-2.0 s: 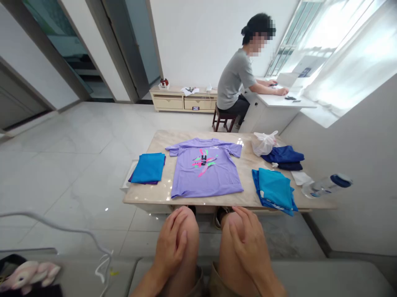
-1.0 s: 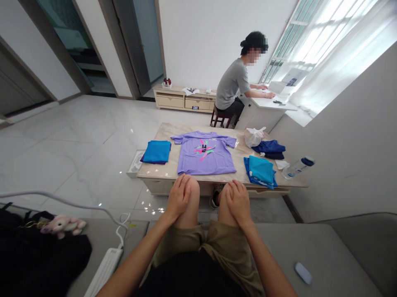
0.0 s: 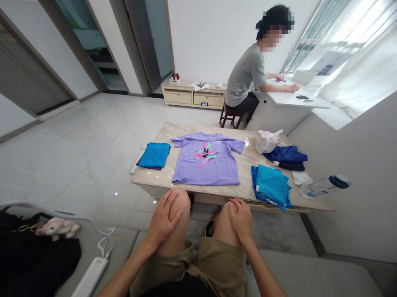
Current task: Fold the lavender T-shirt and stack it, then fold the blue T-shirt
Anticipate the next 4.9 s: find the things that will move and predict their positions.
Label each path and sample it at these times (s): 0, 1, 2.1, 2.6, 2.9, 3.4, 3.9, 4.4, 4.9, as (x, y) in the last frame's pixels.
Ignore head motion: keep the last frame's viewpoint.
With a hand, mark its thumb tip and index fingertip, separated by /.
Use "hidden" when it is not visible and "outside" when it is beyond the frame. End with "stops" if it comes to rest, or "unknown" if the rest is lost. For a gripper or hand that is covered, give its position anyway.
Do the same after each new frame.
left hand: (179, 208)/(178, 192) (182, 200)/(181, 190) (163, 207)/(163, 197) (159, 211)/(159, 199) stops
right hand: (232, 203)/(230, 200) (232, 204)/(230, 200) (221, 206)/(219, 200) (219, 205)/(218, 198) stops

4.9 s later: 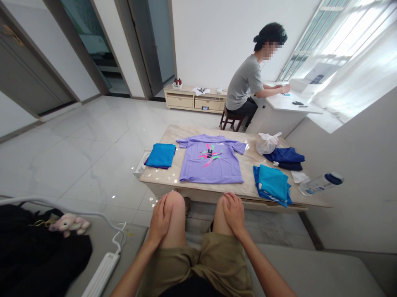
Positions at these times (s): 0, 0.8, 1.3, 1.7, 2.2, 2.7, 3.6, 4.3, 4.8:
lavender T-shirt: (211, 158) (211, 158) (211, 157) (211, 158) (213, 161) (212, 167) (211, 167) (212, 170) (211, 175)
left hand: (169, 205)/(168, 195) (170, 203)/(170, 194) (185, 183)/(188, 175) (181, 180)/(185, 180) (177, 178)/(181, 179) (177, 188)/(181, 188) (186, 183)/(190, 178) (187, 186)/(189, 176) (186, 177)/(185, 172)
right hand: (225, 199)/(224, 195) (233, 199)/(230, 198) (239, 185)/(237, 175) (237, 187)/(235, 185) (247, 187)/(242, 184) (249, 198)/(244, 195) (240, 191)/(236, 186) (236, 191)/(235, 187) (245, 182)/(243, 179)

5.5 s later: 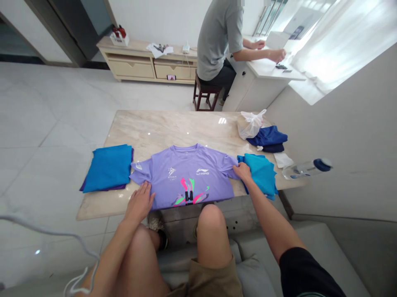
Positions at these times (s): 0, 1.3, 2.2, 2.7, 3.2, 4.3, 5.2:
left hand: (153, 193)/(150, 184) (167, 177)/(162, 166) (154, 170)/(148, 165) (181, 172)/(181, 163) (186, 168)/(189, 161) (185, 163)/(184, 152) (174, 150)/(171, 153)
right hand: (234, 166)/(236, 168) (211, 164)/(211, 155) (224, 177)/(223, 168) (225, 177)/(224, 169) (225, 177)/(224, 169) (225, 178)/(224, 169) (209, 151)/(211, 150)

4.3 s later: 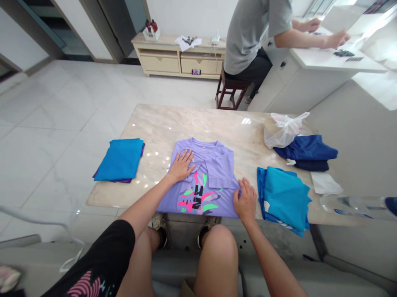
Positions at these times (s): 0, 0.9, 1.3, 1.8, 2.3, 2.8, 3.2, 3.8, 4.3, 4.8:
lavender T-shirt: (201, 180) (200, 186) (198, 174) (194, 172) (194, 178) stops
left hand: (194, 166)/(194, 154) (184, 151)/(181, 152) (175, 121)/(173, 121) (165, 158)/(168, 158) (148, 214)/(153, 215) (138, 247)/(146, 241) (142, 243)/(148, 241) (142, 237)/(149, 238) (140, 240)/(147, 239) (138, 245)/(146, 242)
right hand: (237, 191)/(237, 180) (222, 156)/(226, 155) (231, 123)/(235, 121) (228, 164)/(229, 165) (233, 219)/(230, 215) (204, 245)/(210, 228) (206, 244)/(211, 229) (209, 241)/(212, 227) (210, 241)/(212, 228) (210, 245)/(213, 229)

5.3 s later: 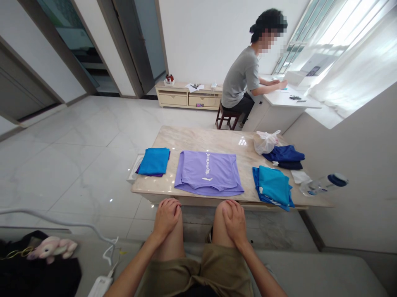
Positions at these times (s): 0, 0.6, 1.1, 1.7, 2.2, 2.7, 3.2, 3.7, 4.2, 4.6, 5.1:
left hand: (177, 207)/(181, 208) (179, 208)/(183, 209) (178, 209)/(182, 209) (183, 211)/(186, 211) (177, 212)/(181, 211) (171, 214)/(176, 212) (173, 213)/(179, 212) (181, 206)/(184, 208) (225, 182)/(226, 182) (225, 182)/(227, 181) (226, 179)/(228, 177)
right hand: (225, 209)/(226, 201) (227, 208)/(228, 202) (233, 217)/(233, 210) (233, 216)/(233, 209) (230, 220)/(231, 210) (245, 214)/(246, 211) (230, 177)/(230, 176) (242, 176)/(245, 177) (236, 175)/(240, 175) (233, 178)/(237, 182) (232, 180)/(237, 181)

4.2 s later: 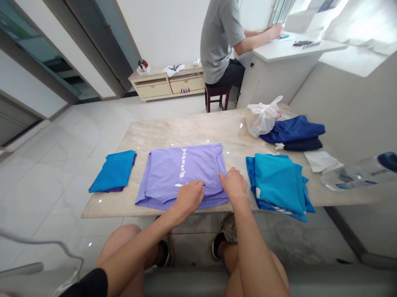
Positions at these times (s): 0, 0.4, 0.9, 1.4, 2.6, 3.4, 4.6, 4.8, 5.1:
lavender T-shirt: (184, 175) (184, 175) (184, 175) (177, 179) (170, 179) (175, 186) (159, 189) stops
left hand: (202, 189)/(206, 187) (201, 189)/(206, 186) (202, 185)/(205, 181) (205, 173)/(206, 174) (196, 175)/(198, 175) (196, 186)/(200, 188) (150, 189)/(155, 185) (146, 188)/(150, 180) (138, 194)/(145, 179)
right hand: (221, 174)/(229, 173) (219, 177)/(226, 182) (219, 180)/(225, 180) (202, 172)/(205, 174) (203, 162)/(201, 163) (210, 158)/(210, 158) (164, 148)/(167, 149) (162, 149)/(164, 151) (161, 150)/(163, 152)

